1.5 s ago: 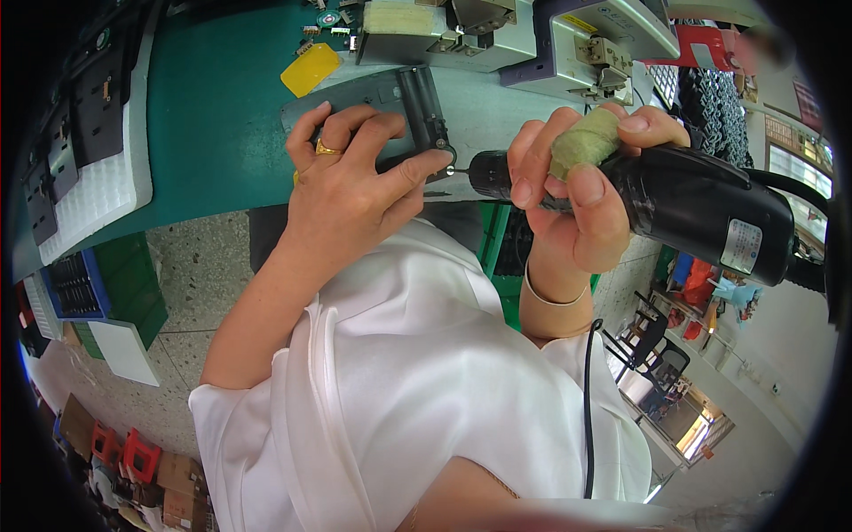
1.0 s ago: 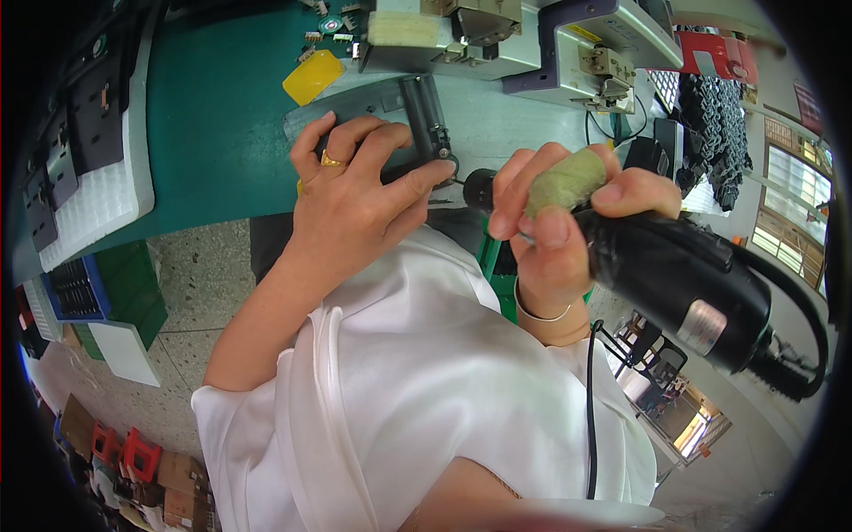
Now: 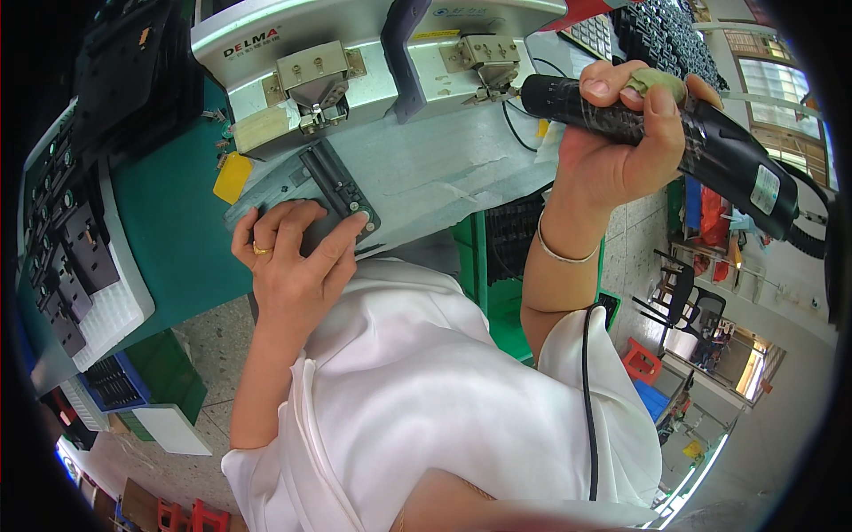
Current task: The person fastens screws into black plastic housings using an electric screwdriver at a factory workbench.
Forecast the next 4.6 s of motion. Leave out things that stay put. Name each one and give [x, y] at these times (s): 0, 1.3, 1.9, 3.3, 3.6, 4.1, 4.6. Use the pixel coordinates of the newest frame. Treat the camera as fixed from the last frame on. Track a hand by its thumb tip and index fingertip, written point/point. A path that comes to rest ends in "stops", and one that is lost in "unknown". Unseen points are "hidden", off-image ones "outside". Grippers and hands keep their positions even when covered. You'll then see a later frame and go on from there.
black electric screwdriver: [672, 136] [665, 98] [454, 239] [421, 237] [605, 200] [679, 132] [676, 125]
left hand: [343, 245]/[358, 223] [325, 274]/[314, 252] [328, 270]/[323, 253] [327, 259]/[320, 251] stops
right hand: [661, 98]/[697, 73] [635, 59]/[661, 22] [355, 248]/[383, 149] [330, 264]/[352, 155] [584, 178]/[648, 98] [666, 91]/[708, 70] [642, 70]/[696, 56]

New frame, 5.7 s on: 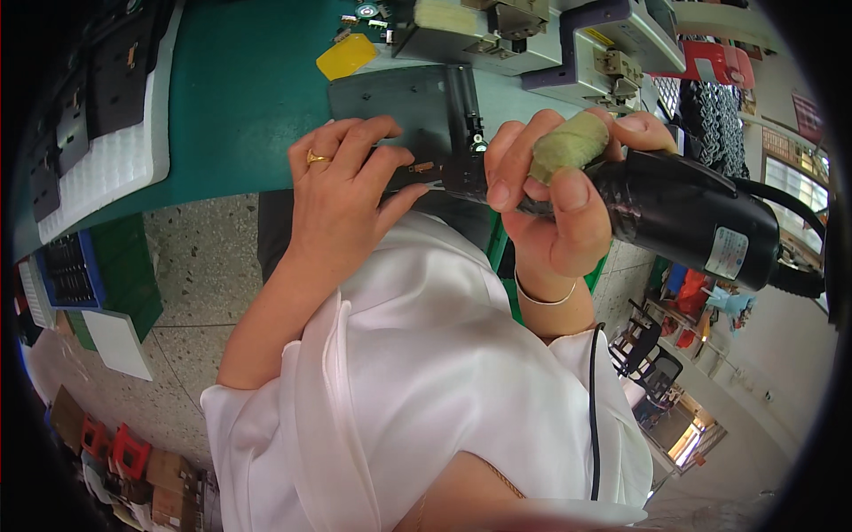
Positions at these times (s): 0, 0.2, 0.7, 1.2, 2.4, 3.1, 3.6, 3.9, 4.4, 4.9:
black electric screwdriver: [632, 202] [611, 196] [581, 229] [587, 213] [655, 201] [653, 184] [651, 160] [649, 164] [647, 163] [665, 179]
black plastic housing: [405, 124] [406, 125] [410, 125] [411, 123] [245, 52] hidden outside outside hidden hidden
left hand: [407, 193]/[402, 163] [405, 196]/[403, 164] [410, 196]/[401, 166] [400, 191]/[392, 133] [273, 157]/[177, 84] unknown
right hand: [569, 181]/[636, 102] [525, 171]/[605, 101] [493, 212]/[594, 152] [491, 172]/[573, 139] [643, 176]/[670, 144] [627, 158]/[653, 133] [616, 140]/[645, 110] [616, 140]/[640, 109] [637, 145]/[658, 111] [666, 161]/[687, 133]

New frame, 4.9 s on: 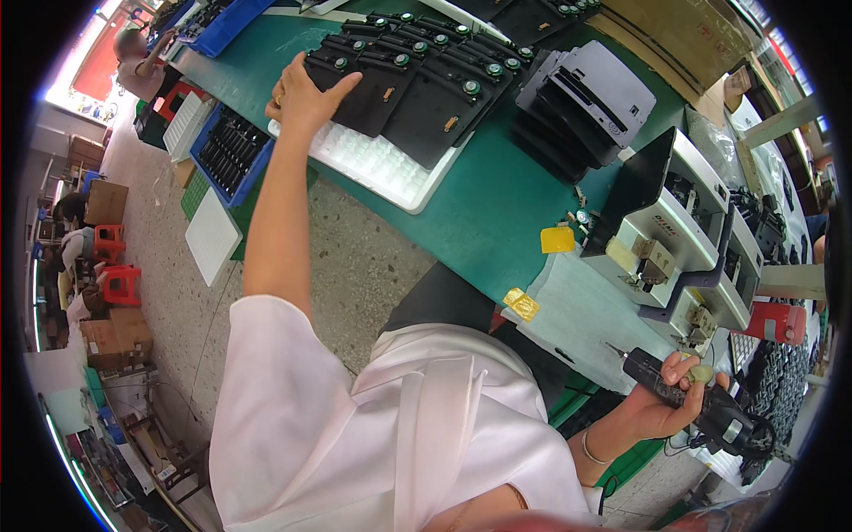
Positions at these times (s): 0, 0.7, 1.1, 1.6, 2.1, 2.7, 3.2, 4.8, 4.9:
black electric screwdriver: [692, 399] [733, 352] [735, 342] [729, 284] [692, 373] [682, 365] [665, 382] [724, 303] [722, 306]
black plastic housing: [319, 73] [299, 67] [321, 108] [551, 306] [548, 292] [546, 288] [545, 292] [554, 290] [554, 290]
left hand: [357, 80]/[300, 53] [313, 80]/[278, 51] [336, 138]/[309, 67] [525, 348]/[566, 284] [537, 350]/[572, 323] [543, 353]/[567, 341] [543, 348]/[566, 342] [552, 343]/[576, 333] [553, 343]/[578, 332]
right hand: [697, 385]/[721, 371] [737, 328]/[769, 309] [729, 308]/[762, 293] [739, 253]/[759, 229] [682, 356]/[717, 322] [661, 340]/[696, 316] [632, 351]/[674, 347] [705, 251]/[749, 231] [706, 254]/[750, 235]

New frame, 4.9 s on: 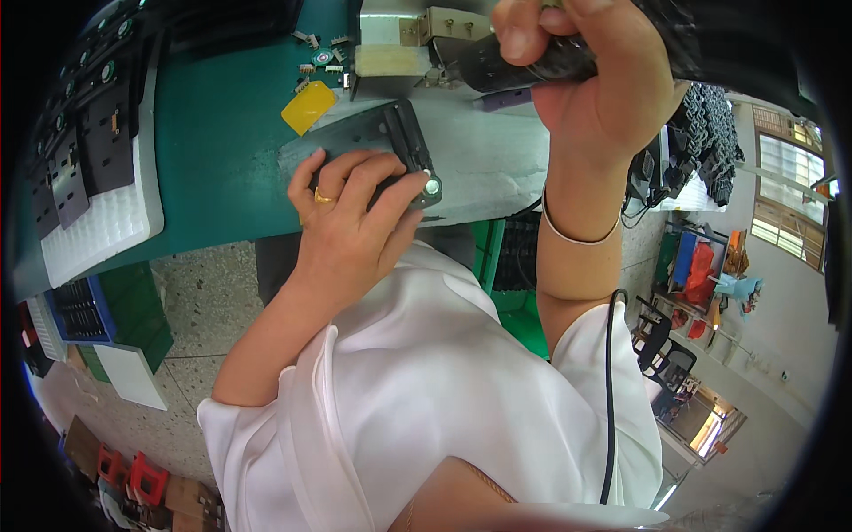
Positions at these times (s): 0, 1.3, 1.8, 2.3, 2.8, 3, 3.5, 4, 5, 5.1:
black electric screwdriver: [626, 47] [619, 237] [619, 257] [609, 226] [594, 238] [590, 249] [701, 224] [717, 185] [715, 164] [682, 192]
left hand: [405, 216]/[421, 186] [408, 216]/[429, 190] [426, 225]/[433, 209] [409, 219]/[423, 194] [411, 216]/[425, 189] [413, 215]/[427, 188] [408, 223]/[423, 195] [397, 221]/[415, 190] [373, 241]/[366, 207] [374, 240]/[372, 211]
right hand: outside [599, 232]/[658, 155] [608, 269]/[677, 201] [563, 210]/[621, 146] [542, 218]/[605, 156] [510, 228]/[580, 187] [704, 205]/[741, 177] [715, 151]/[748, 148] [707, 135]/[701, 114] [688, 179]/[717, 117]

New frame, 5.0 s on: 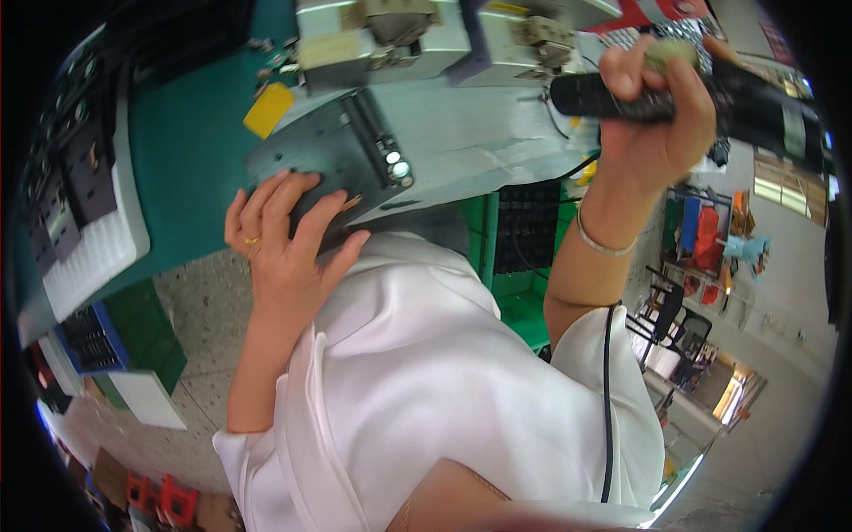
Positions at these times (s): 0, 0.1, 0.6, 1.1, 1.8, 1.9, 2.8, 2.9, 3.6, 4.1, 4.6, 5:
black electric screwdriver: [699, 101] [666, 134] [521, 176] [490, 178] [575, 176] [679, 170] [701, 122] [704, 109] [733, 125] [710, 121] [708, 103] [687, 136]
left hand: [353, 234]/[339, 200] [354, 233]/[346, 203] [350, 229]/[350, 209] [353, 228]/[351, 207] [353, 224]/[345, 208] [349, 220]/[344, 206] [347, 218]/[340, 205] [344, 219]/[339, 207] [352, 230]/[340, 207] [350, 229]/[338, 205] unknown
right hand: [684, 71]/[673, 49] [670, 117]/[690, 46] [421, 190]/[478, 79] [383, 194]/[450, 76] [489, 174]/[549, 109] [656, 137]/[692, 105] [690, 81]/[723, 76] [685, 71]/[724, 63] [717, 87]/[749, 65] [691, 81]/[728, 72] [684, 65]/[724, 51] [696, 118]/[728, 70]

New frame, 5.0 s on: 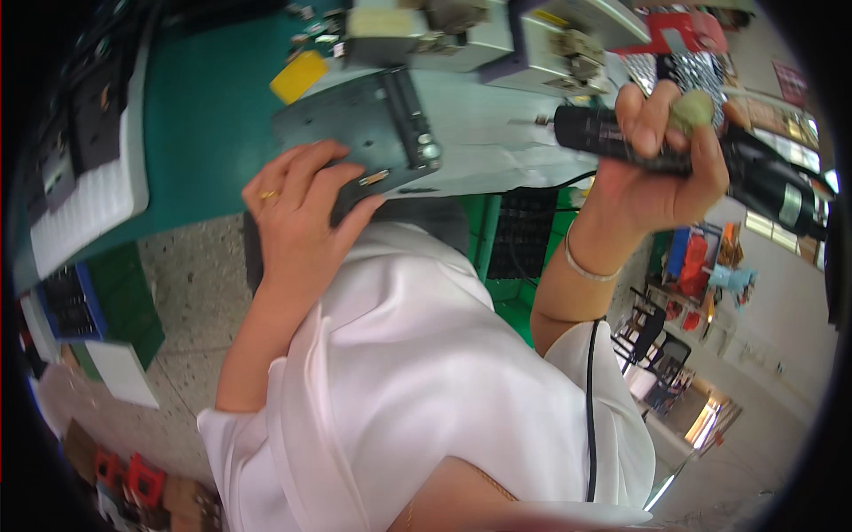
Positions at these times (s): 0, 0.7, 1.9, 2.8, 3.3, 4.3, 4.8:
black electric screwdriver: [699, 153] [510, 194] [628, 165] [603, 154] [627, 156] [674, 54] outside
black plastic housing: [357, 137] [358, 139] outside outside outside hidden hidden
black plastic housing: [56, 170] [56, 170] [56, 170] [56, 170] [56, 170] [76, 196] [376, 154]
right hand: [708, 137]/[740, 99] [428, 189]/[514, 88] [595, 149]/[623, 108] [559, 133]/[599, 100] [604, 128]/[630, 95] [623, 9]/outside unknown

